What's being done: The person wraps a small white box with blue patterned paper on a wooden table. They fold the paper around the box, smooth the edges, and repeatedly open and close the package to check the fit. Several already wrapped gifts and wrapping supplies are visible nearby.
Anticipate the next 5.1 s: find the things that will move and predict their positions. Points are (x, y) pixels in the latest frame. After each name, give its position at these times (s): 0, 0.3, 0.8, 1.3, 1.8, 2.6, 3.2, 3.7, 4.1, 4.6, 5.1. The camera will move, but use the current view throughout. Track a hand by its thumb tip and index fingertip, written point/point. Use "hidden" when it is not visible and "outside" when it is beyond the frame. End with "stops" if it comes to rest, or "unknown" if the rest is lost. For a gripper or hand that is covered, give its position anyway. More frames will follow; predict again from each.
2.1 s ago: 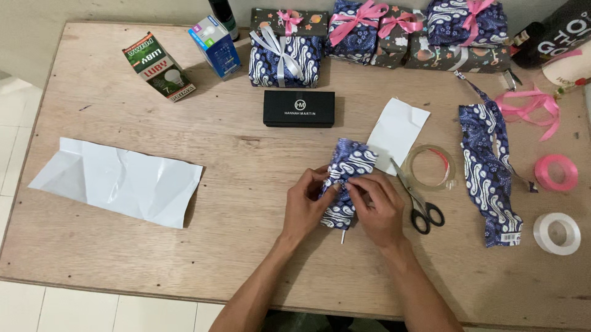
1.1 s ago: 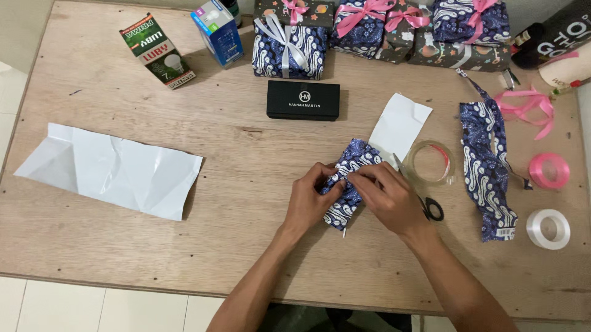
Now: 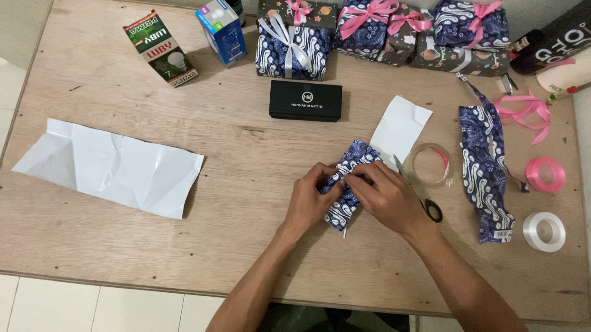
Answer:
blue patterned wrapping paper around a box: (350, 184) (350, 184) (350, 185) (349, 187) (349, 188) (346, 184) (354, 172) (358, 168) (356, 170) (351, 167) (343, 170)
left hand: (343, 183)/(338, 173) (342, 183)/(337, 174) (341, 184)/(338, 175) (341, 185)/(339, 176) (341, 184)/(339, 175) (337, 181)/(335, 173) (333, 175)/(330, 165) (339, 179)/(335, 166) (338, 178)/(333, 166) (336, 174)/(327, 159) (333, 168)/(322, 165)
right hand: (354, 187)/(348, 175) (353, 189)/(346, 176) (353, 192)/(350, 178) (361, 179)/(357, 171) (355, 184)/(346, 172) (362, 187)/(346, 177) (377, 179)/(398, 151) (343, 169)/(368, 147) (347, 168)/(364, 149) (352, 173)/(375, 144) (351, 171)/(367, 145)

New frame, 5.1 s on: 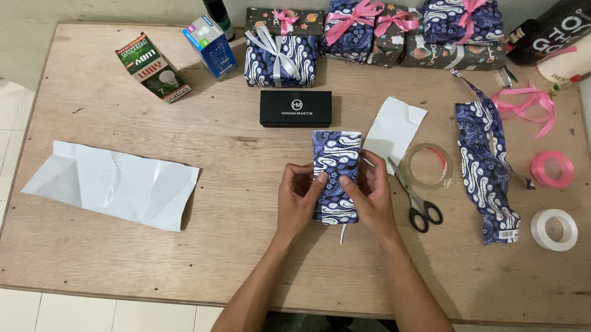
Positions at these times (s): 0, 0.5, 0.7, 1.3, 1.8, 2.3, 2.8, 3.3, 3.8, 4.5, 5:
blue patterned wrapping paper around a box: (335, 176) (336, 175) (332, 177) (332, 178) (337, 176) (340, 176) (323, 193) (319, 192) (329, 185) (335, 179) (332, 176)
left hand: (324, 175)/(314, 173) (321, 174)/(314, 171) (325, 176)/(311, 173) (321, 173)/(311, 175) (323, 174)/(315, 167) (334, 186)/(316, 149) (318, 176)/(297, 144) (305, 176)/(302, 179) (303, 171)/(292, 146) (324, 182)/(317, 160) (316, 175)/(305, 155)
right hand: (342, 178)/(358, 150) (341, 178)/(358, 149) (338, 180)/(354, 151) (336, 181)/(353, 152) (345, 176)/(357, 151) (352, 170)/(353, 157) (331, 190)/(333, 170) (325, 198)/(329, 171) (339, 181)/(339, 164) (344, 173)/(350, 155) (350, 172)/(353, 156)

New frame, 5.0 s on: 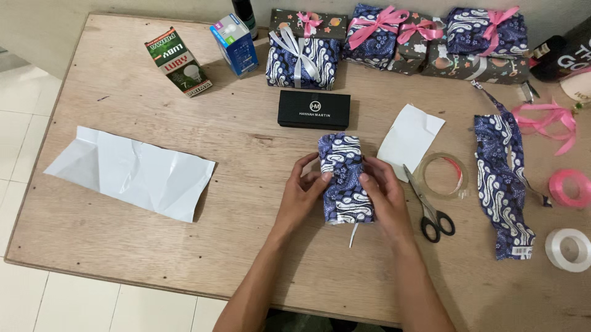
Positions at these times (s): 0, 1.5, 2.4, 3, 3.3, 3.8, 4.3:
blue patterned wrapping paper around a box: (344, 178) (328, 159) (343, 172) (342, 175) (345, 176) stops
left hand: (328, 177)/(318, 156) (318, 170)/(296, 139) (344, 188)/(323, 148) (342, 187)/(325, 148) (338, 186)/(327, 149) (338, 188)/(331, 151) (337, 190)/(331, 152)
right hand: (363, 176)/(366, 160) (347, 190)/(357, 173) (350, 186)/(353, 172) (348, 185)/(351, 180) (341, 186)/(341, 169) (341, 190)/(341, 176) (342, 185)/(343, 175)

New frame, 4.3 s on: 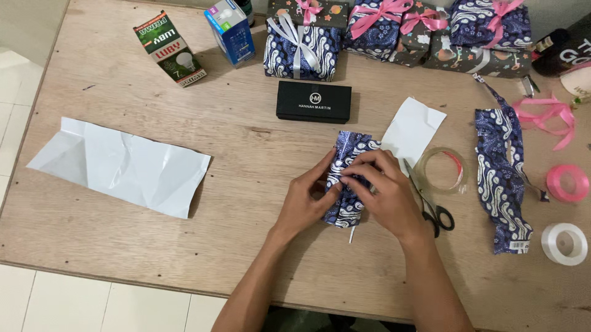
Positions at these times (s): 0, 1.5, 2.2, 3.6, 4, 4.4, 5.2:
blue patterned wrapping paper around a box: (351, 177) (341, 167) (336, 167) (335, 165) (339, 165) (338, 167) (345, 170)
left hand: (339, 187)/(334, 148) (333, 177)/(319, 141) (332, 178)/(317, 140) (331, 174)/(313, 139) (335, 176)/(316, 139) (333, 175)/(313, 138) (335, 180)/(321, 151)
right hand: (345, 183)/(347, 173) (332, 203)/(351, 173) (360, 177)/(368, 173) (352, 179)/(370, 160) (353, 179)/(361, 176) (353, 178)/(357, 168) (347, 183)/(360, 157)

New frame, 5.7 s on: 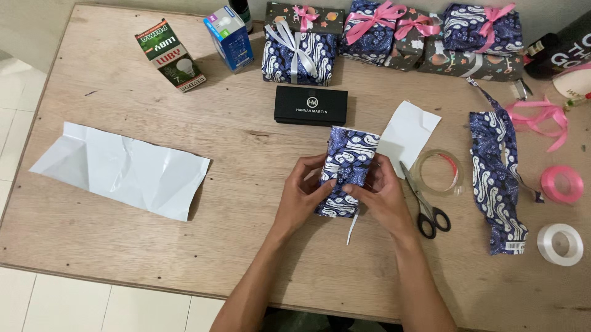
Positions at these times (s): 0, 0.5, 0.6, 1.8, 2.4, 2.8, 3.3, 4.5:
blue patterned wrapping paper around a box: (346, 172) (350, 170) (350, 170) (350, 171) (312, 147) (313, 149) (312, 150) (327, 158)
left hand: (334, 181)/(328, 157) (335, 180)/(332, 157) (335, 179)/(332, 156) (337, 181)/(332, 153) (306, 161)/(292, 144) (308, 162)/(295, 145) (307, 162)/(294, 145) (317, 168)/(307, 152)
right hand: (343, 187)/(361, 154) (345, 188)/(367, 151) (345, 188)/(367, 150) (367, 170)/(360, 157) (342, 189)/(351, 176) (339, 187)/(353, 189) (340, 187)/(343, 184) (358, 178)/(358, 171)

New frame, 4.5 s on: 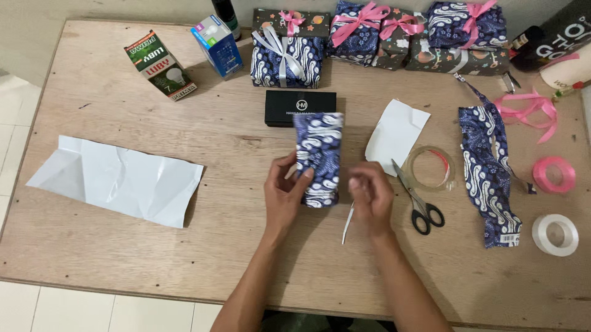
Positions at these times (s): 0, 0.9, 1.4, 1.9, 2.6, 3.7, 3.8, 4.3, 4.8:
blue patterned wrapping paper around a box: (319, 160) (350, 175) (355, 186) (353, 187) (338, 173) (302, 154) (303, 154) (301, 154) (327, 165)
left hand: (309, 170)/(299, 154) (336, 188)/(331, 166) (342, 194)/(339, 177) (342, 194)/(339, 177) (320, 176)/(320, 164) (293, 162)/(286, 157) (293, 163)/(287, 158) (291, 163)/(285, 158) (313, 173)/(310, 166)
right hand: (351, 178)/(351, 171) (373, 162)/(366, 159) (377, 164)/(376, 151) (379, 161)/(376, 164) (342, 182)/(343, 163) (332, 187)/(339, 192) (336, 183)/(342, 184) (330, 189)/(336, 191) (337, 181)/(341, 161)

